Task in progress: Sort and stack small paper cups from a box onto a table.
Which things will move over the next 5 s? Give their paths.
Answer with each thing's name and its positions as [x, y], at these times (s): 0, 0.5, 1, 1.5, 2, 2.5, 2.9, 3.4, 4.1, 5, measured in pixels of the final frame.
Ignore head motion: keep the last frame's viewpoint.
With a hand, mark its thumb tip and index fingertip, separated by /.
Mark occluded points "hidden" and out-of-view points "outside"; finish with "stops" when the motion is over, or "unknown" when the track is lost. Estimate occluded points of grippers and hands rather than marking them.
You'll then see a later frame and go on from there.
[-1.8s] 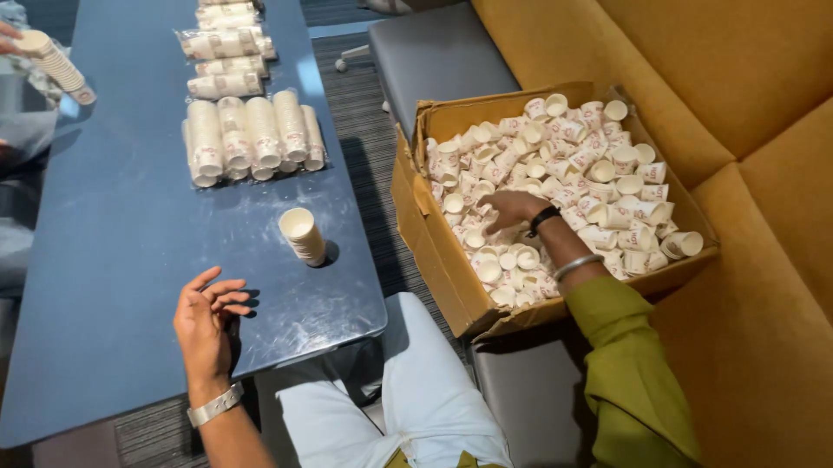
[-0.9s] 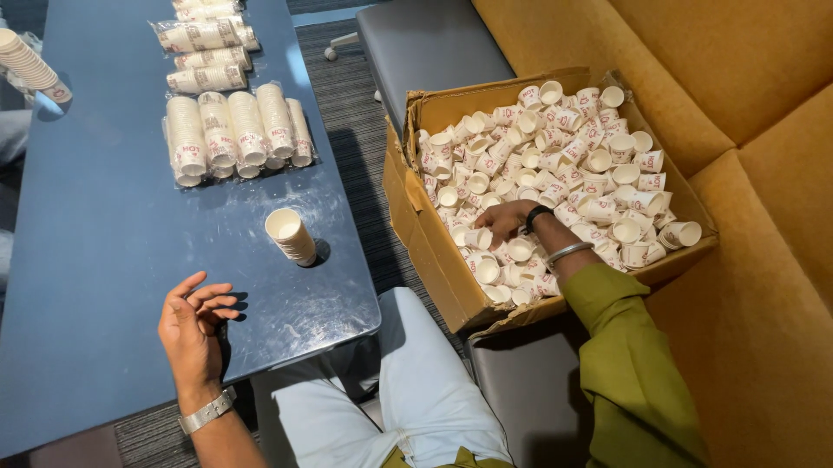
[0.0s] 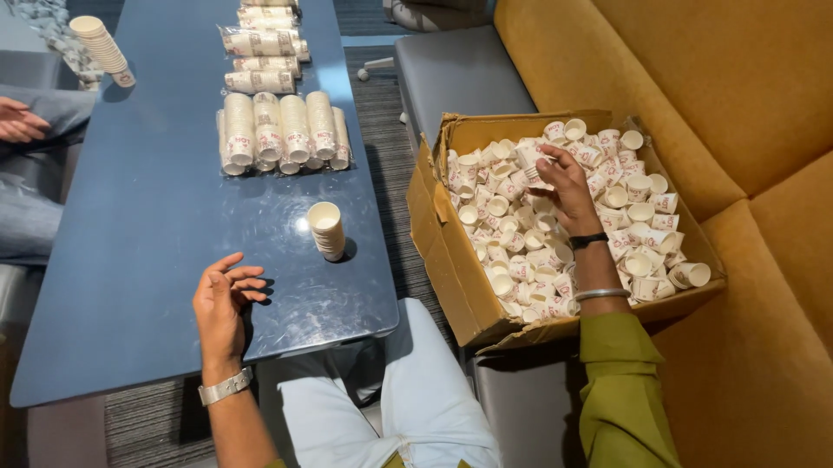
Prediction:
tall stack of paper cups: [327, 231] [327, 231] [327, 231] [327, 231] [327, 231] [327, 231] [327, 231] [327, 231] [327, 261] [325, 299]
short stack of paper cups: [535, 166] [320, 316] [272, 303] [270, 307] [272, 307] [266, 301] [266, 305] [241, 283] [258, 299] [250, 313]
white paper cup: hidden hidden hidden [325, 213] [319, 243] [318, 243] [318, 243] hidden hidden hidden
white paper cup: hidden hidden hidden hidden hidden hidden hidden [312, 230] [328, 251] hidden
left hand: [215, 269]/[240, 257] [227, 318]/[261, 273] [280, 307]/[281, 278] [278, 305]/[281, 278] [283, 320]/[281, 276] [276, 314]/[275, 274] [278, 311]/[281, 282] [256, 289]/[234, 284] [259, 286]/[247, 268] outside
right hand: [539, 162]/[540, 148] [326, 338]/[312, 305] [283, 321]/[277, 303] [344, 230]/[323, 221] [318, 268]/[315, 258] [290, 310]/[282, 299] [283, 314]/[277, 306] [346, 245]/[322, 234] [319, 256]/[308, 257] [361, 300]/[311, 281]

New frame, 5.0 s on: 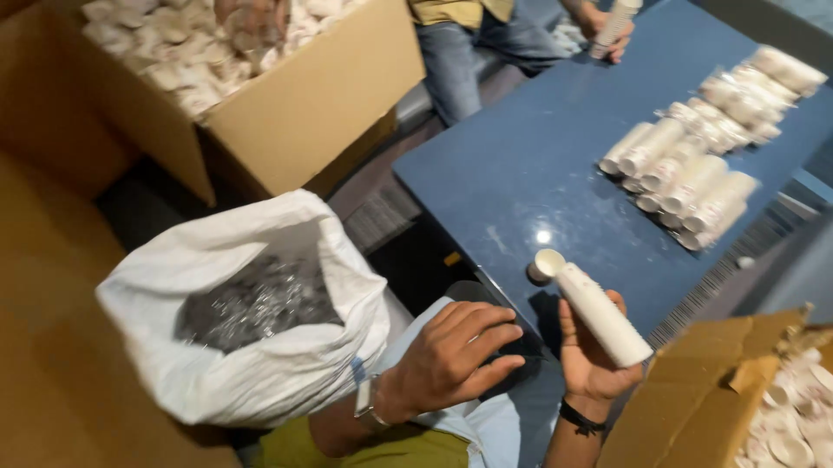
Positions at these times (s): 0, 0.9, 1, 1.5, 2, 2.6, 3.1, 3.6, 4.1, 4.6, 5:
tall stack of paper cups: [603, 316] [614, 320] [612, 323] [640, 346] [667, 355] [701, 349] [690, 344] [698, 347] [715, 366] [698, 395] [674, 375]
clear plastic sleeve: hidden [295, 242] [336, 219] [501, 235] [615, 297] [604, 331] [613, 313] [599, 313] [599, 313] [600, 301] [594, 291]
left hand: [519, 358]/[512, 324] [274, 234]/[266, 213] [298, 243]/[291, 224] [444, 230]/[447, 219] [565, 284]/[572, 272] [576, 330]/[587, 329] [579, 294]/[597, 294] [520, 285]/[514, 264] [584, 346]/[584, 313] [592, 336]/[587, 330] [596, 327]/[604, 319]
right hand: [643, 353]/[613, 295] [646, 348]/[617, 302] [650, 353]/[617, 305] [656, 380]/[626, 329] [662, 389]/[641, 344] [681, 382]/[668, 344] [673, 378]/[662, 340] [683, 389]/[670, 348] [697, 409]/[686, 366] [700, 453]/[658, 387] [652, 418]/[630, 367]

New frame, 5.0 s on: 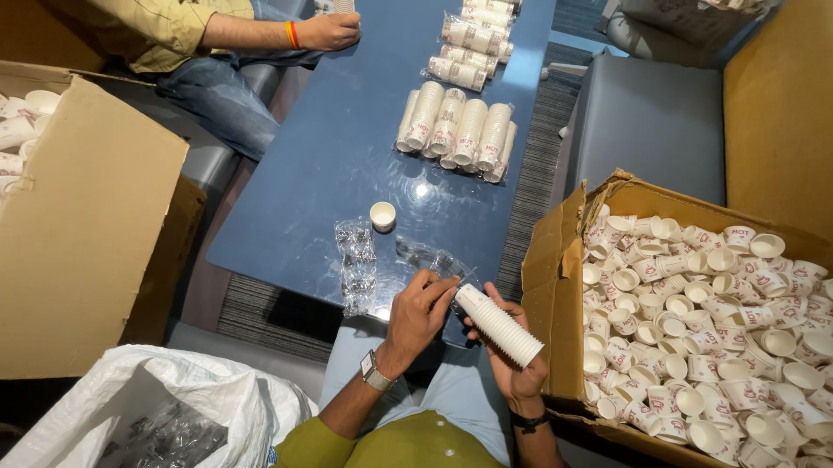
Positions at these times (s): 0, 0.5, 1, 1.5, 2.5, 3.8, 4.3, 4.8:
tall stack of paper cups: [498, 325] [492, 328] [495, 322] [477, 318] [472, 321] [445, 293] [458, 298] [456, 295]
clear plastic sleeve: [433, 261] [438, 263] [427, 279] [425, 285] [442, 289] [454, 290] [464, 297] [456, 295]
left hand: [453, 290]/[456, 279] [462, 309]/[470, 294] [467, 309]/[468, 296] [466, 321]/[468, 317] [468, 329]/[485, 305] [453, 310]/[450, 273] [460, 319]/[456, 279] [458, 314]/[453, 294]
right hand: [527, 341]/[498, 303] [509, 340]/[492, 307] [518, 347]/[495, 289] [484, 340]/[482, 300] [488, 333]/[494, 311] [482, 319]/[481, 282] [463, 296]/[468, 297] [449, 314]/[463, 297]

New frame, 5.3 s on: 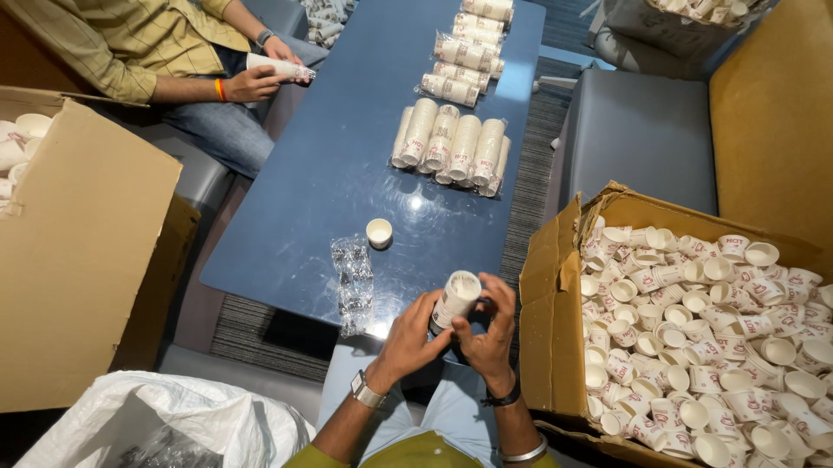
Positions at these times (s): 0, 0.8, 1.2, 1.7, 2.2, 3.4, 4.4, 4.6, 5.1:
tall stack of paper cups: [454, 302] [393, 130] [398, 133] [398, 134] [400, 134] [371, 142] stops
clear plastic sleeve: [454, 302] [393, 130] [398, 133] [398, 134] [400, 134] [371, 142] stops
clear plastic sleeve: [353, 285] [353, 285] [353, 285] [353, 285] [353, 285] [407, 309] [431, 280] [434, 282] [450, 302]
left hand: [450, 329]/[447, 291] [396, 136]/[378, 125] [393, 135]/[376, 119] [398, 158]/[386, 132] [403, 159]/[383, 129] [381, 273]/[372, 258] [425, 334]/[427, 327] [429, 347]/[427, 333] [412, 358]/[413, 353]
right hand: [456, 315]/[480, 288] [450, 301]/[453, 297] [449, 301]/[452, 298] [450, 300]/[453, 299] [452, 299]/[455, 299] [428, 336]/[443, 295] [440, 329]/[450, 307] [441, 336]/[452, 311] [455, 356]/[469, 332]

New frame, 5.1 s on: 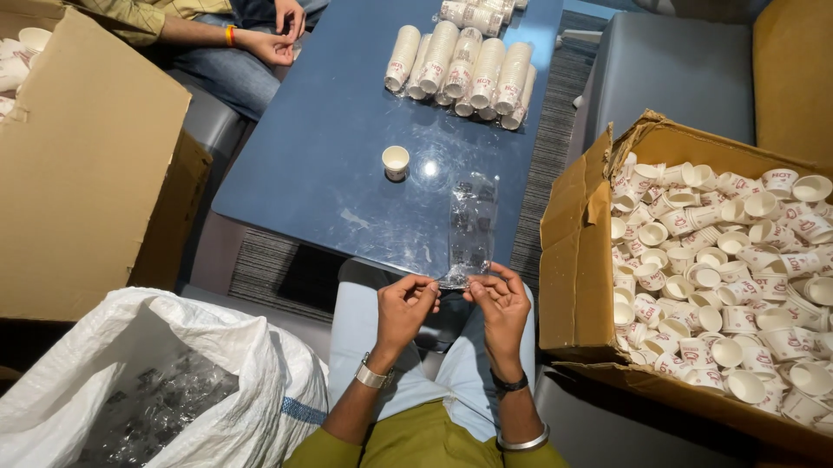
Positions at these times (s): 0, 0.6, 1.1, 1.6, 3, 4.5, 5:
short stack of paper cups: [396, 162] [396, 162] [396, 162] [396, 162] [434, 222] [436, 229] [428, 226]
clear plastic sleeve: [471, 231] [414, 259] [448, 236] [463, 227] [347, 179] stops
left hand: [434, 284]/[436, 281] [419, 260]/[426, 255] [443, 291]/[439, 268] [429, 286]/[429, 261] [447, 234]/[437, 193] [443, 246]/[440, 215] [442, 243]/[438, 206]
right hand: [475, 282]/[489, 263] [479, 296]/[481, 274] [466, 295]/[474, 275] [465, 300]/[477, 275] [448, 225]/[444, 220] [451, 237]/[453, 235] [478, 226]/[476, 219]

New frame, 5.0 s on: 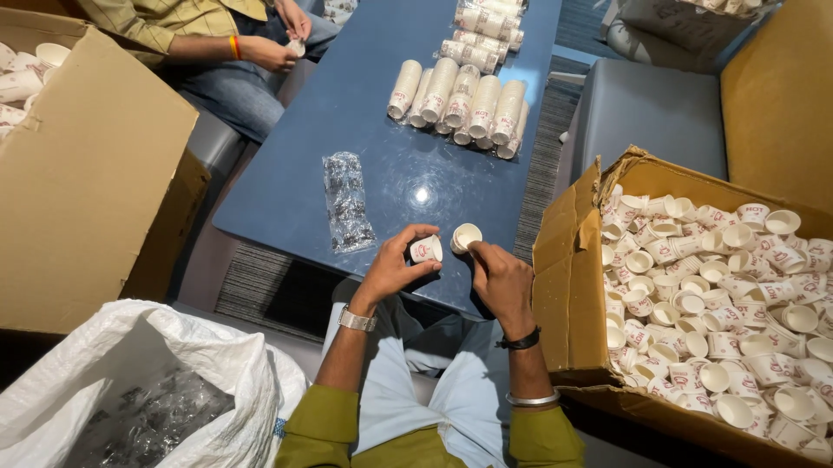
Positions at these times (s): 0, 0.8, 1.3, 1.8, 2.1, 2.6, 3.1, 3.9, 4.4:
short stack of paper cups: [426, 250] [440, 243] [478, 217] [463, 238] stops
handful of paper cups: hidden hidden hidden hidden hidden hidden hidden [610, 258] [628, 237]
left hand: [441, 267]/[437, 231] [443, 265]/[436, 236] [438, 250]/[433, 230] [436, 250]/[433, 234] [432, 248]/[431, 236] [431, 239]/[434, 230] [427, 236]/[430, 229] [430, 238]/[433, 231] [427, 244]/[429, 235]
right hand: [476, 252]/[474, 244] [458, 246]/[454, 242] [483, 228]/[483, 218] [469, 246]/[475, 217] [462, 267]/[478, 224] [632, 269]/[638, 245] [573, 287]/[596, 239] [612, 281]/[613, 252] [610, 265]/[619, 230]

